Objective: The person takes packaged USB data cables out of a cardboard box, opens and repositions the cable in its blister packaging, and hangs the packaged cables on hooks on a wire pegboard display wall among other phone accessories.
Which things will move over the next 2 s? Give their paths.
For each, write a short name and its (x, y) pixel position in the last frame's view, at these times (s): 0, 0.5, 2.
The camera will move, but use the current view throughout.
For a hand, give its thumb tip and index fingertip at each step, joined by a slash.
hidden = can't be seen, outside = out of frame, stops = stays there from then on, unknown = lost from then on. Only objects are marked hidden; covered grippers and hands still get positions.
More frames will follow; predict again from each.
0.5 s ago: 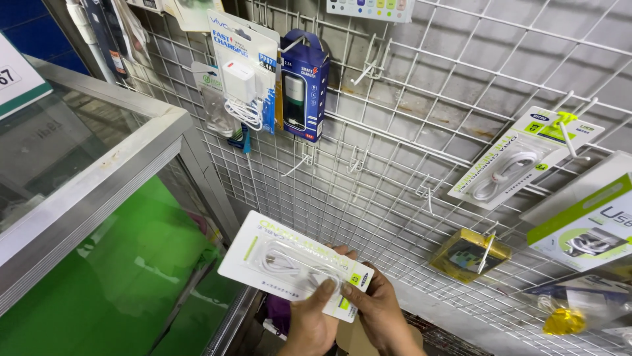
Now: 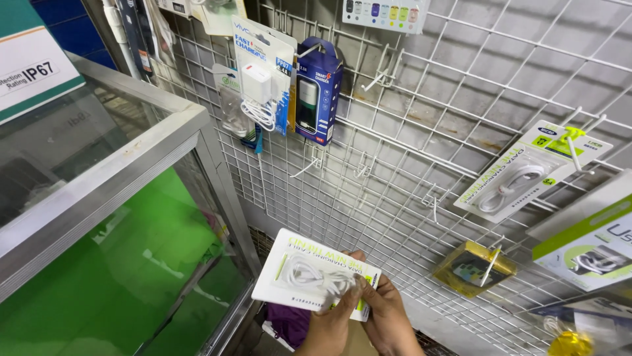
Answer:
white USB cable blister pack: (316, 276) (358, 299) (490, 217)
left hand: (358, 290)/(347, 258) (330, 304)/(316, 262) (445, 270)/(441, 239)
right hand: (365, 281)/(360, 274) (397, 292)/(400, 281) (482, 248)/(545, 213)

